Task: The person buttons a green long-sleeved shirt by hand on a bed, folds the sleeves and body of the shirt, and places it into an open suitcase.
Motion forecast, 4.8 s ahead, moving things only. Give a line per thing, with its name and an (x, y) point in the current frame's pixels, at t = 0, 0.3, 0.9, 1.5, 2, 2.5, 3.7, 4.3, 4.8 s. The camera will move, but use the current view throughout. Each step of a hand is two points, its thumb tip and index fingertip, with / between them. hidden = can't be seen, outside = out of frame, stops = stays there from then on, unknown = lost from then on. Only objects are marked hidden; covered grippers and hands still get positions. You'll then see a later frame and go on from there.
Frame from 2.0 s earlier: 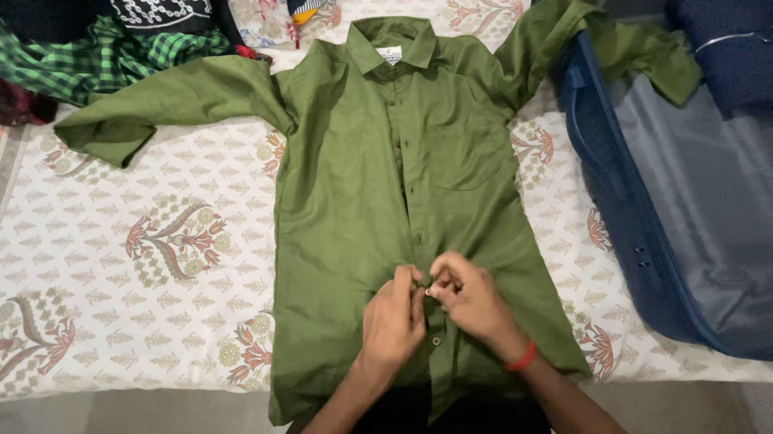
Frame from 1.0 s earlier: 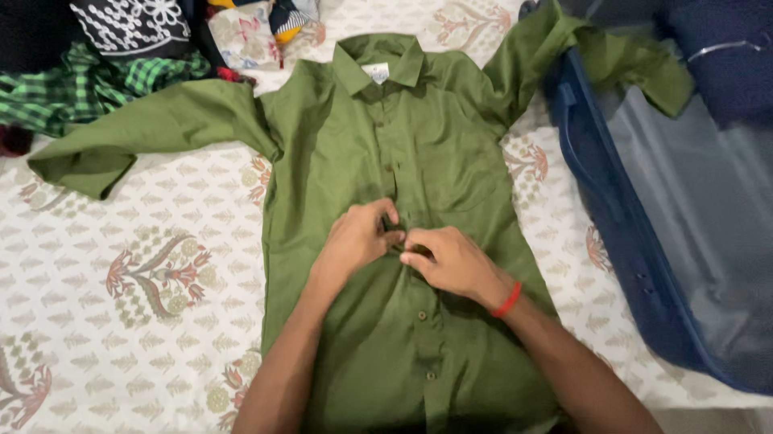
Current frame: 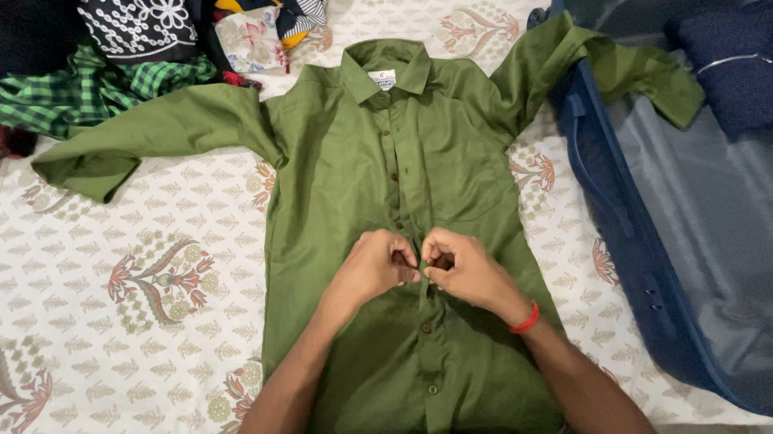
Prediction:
left hand: (414, 276)/(409, 264) (408, 273)/(411, 270) (409, 271)/(410, 269) (413, 266)/(412, 268) (409, 268)/(407, 265) (407, 268)/(403, 254) (402, 276)/(396, 268) (396, 221)/(390, 213) (390, 229)/(386, 221)
right hand: (426, 270)/(430, 263) (428, 270)/(433, 263) (428, 271)/(434, 264) (419, 274)/(423, 261) (427, 267)/(426, 252) (421, 272)/(422, 257) (420, 279)/(422, 263) (435, 257)/(426, 249) (410, 222)/(405, 216)

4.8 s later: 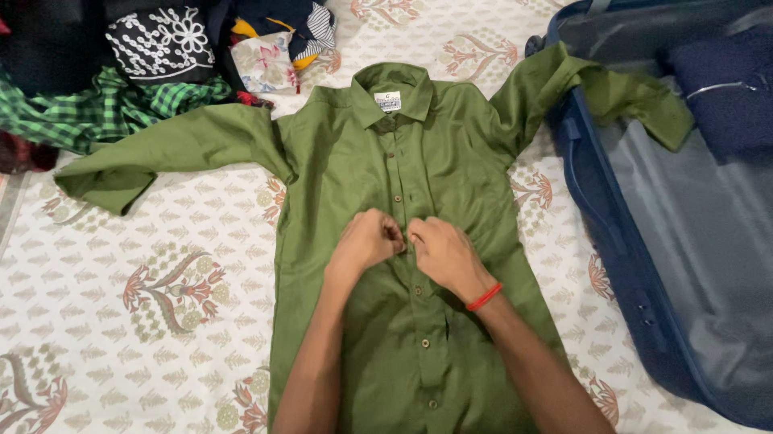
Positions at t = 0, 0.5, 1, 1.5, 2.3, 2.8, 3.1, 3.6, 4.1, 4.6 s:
left hand: (399, 243)/(395, 236) (405, 242)/(402, 237) (406, 241)/(404, 243) (407, 236)/(407, 241) (411, 241)/(408, 221) (407, 247)/(405, 220) (398, 214)/(399, 198) (396, 194)/(395, 184) (401, 202)/(396, 199) (397, 198)/(393, 198)
right hand: (418, 237)/(414, 232) (416, 240)/(421, 230) (420, 236)/(422, 223) (414, 243)/(413, 222) (420, 238)/(421, 221) (417, 242)/(425, 230) (420, 240)/(423, 232) (404, 201)/(407, 178) (412, 192)/(411, 176) (414, 195)/(409, 182)

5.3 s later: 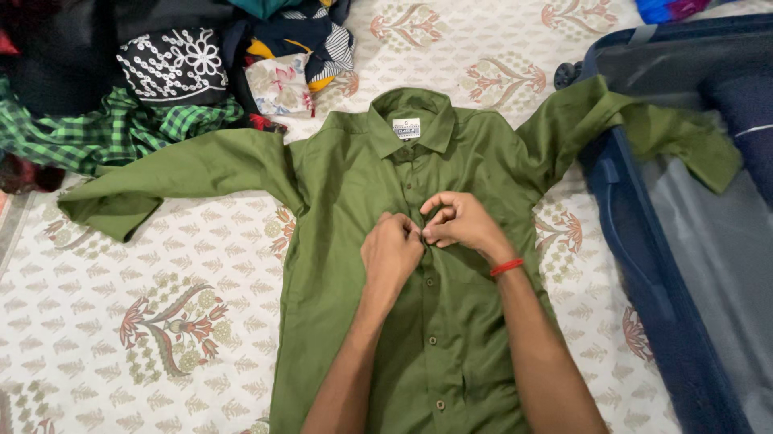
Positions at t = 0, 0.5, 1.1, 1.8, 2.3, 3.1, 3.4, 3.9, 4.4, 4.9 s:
green long-sleeved shirt: (417, 281) (417, 283) (418, 282) (422, 282) (419, 274) (412, 258) stops
left hand: (414, 229)/(410, 232) (418, 231)/(412, 234) (417, 233)/(412, 214) (417, 231)/(428, 183) (402, 180)/(403, 167) (408, 181)/(400, 183) stops
right hand: (427, 231)/(426, 214) (428, 235)/(417, 211) (429, 230)/(433, 218) (434, 185)/(439, 170) (418, 185)/(427, 165) (419, 183)/(423, 162) (421, 185)/(425, 164) (427, 186)/(424, 158) (417, 186)/(424, 163) (420, 184)/(424, 159)

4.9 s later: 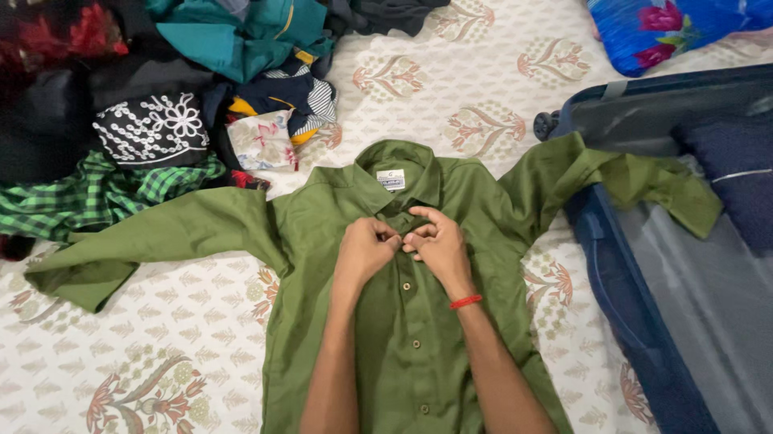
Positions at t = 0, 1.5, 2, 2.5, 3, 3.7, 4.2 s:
left hand: (397, 239)/(395, 236) (397, 238)/(395, 240) (398, 238)/(395, 237) (403, 237)/(400, 237) (412, 235)/(398, 197) (396, 236)/(406, 208) (394, 227)/(399, 193)

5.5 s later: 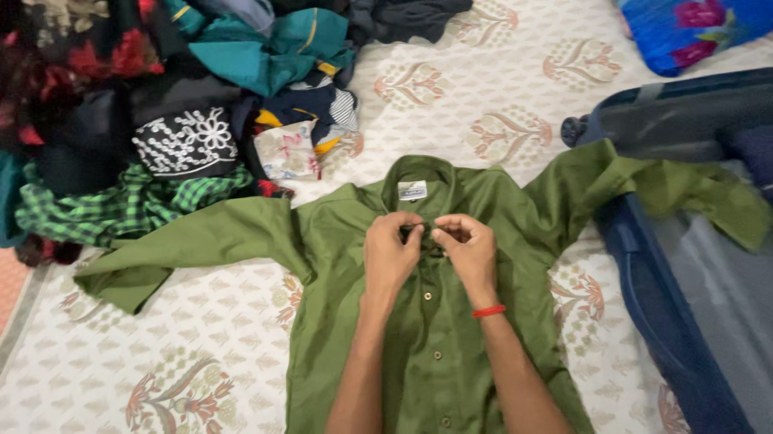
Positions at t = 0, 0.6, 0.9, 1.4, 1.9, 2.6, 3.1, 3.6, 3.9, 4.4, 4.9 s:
green long-sleeved shirt: (426, 327) (423, 327) (424, 327) (424, 326) (425, 326) (426, 327) (423, 323) (416, 322) (420, 323) outside (344, 412)
left hand: (419, 228)/(415, 220) (419, 226)/(412, 220) (421, 229)/(420, 216) (431, 234)/(427, 226) (429, 239)/(433, 227) (417, 224)/(405, 221) (417, 236)/(413, 188) (447, 238)/(415, 200) (449, 240)/(424, 194) (341, 276)/(390, 272) (215, 369)/(225, 349)
right hand: (434, 232)/(436, 223) (433, 234)/(436, 224) (436, 233)/(439, 220) (435, 233)/(443, 217) (434, 233)/(454, 215) (427, 233)/(441, 209) (505, 210)/(526, 184) (537, 210)/(568, 180) (522, 214)/(555, 179) (402, 412)/(400, 354) outside

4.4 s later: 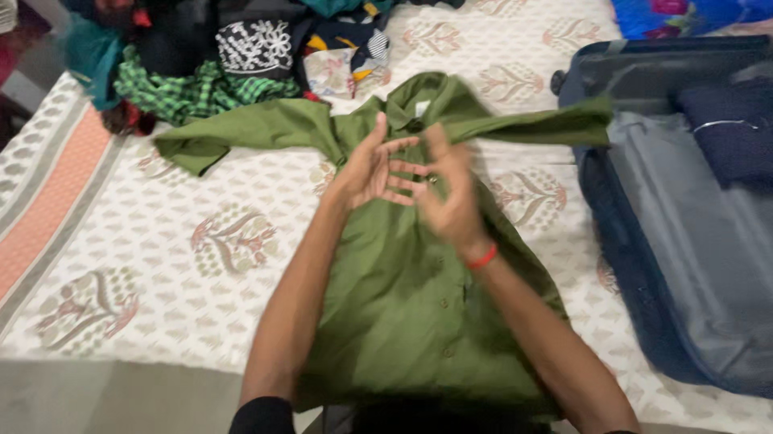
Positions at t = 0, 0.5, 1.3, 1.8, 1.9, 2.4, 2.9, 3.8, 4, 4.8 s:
green long-sleeved shirt: (417, 241) (366, 248) (357, 243) (346, 270) (346, 268) (354, 232) (462, 167) (432, 177) (423, 203) (431, 204)
left hand: (382, 131)/(411, 149) (264, 224)/(270, 215) (305, 217)/(318, 198) (250, 311)/(279, 293) (230, 316)/(254, 297) (243, 218)/(225, 205) (239, 72)/(242, 83) (289, 61)/(285, 63) (319, 118)/(301, 94) (274, 129)/(270, 111)
right hand: (420, 194)/(425, 145) (349, 261)/(328, 230) (373, 151)/(355, 114) (323, 174)/(288, 163) (322, 175)/(299, 167) (508, 59)/(528, 64) unknown

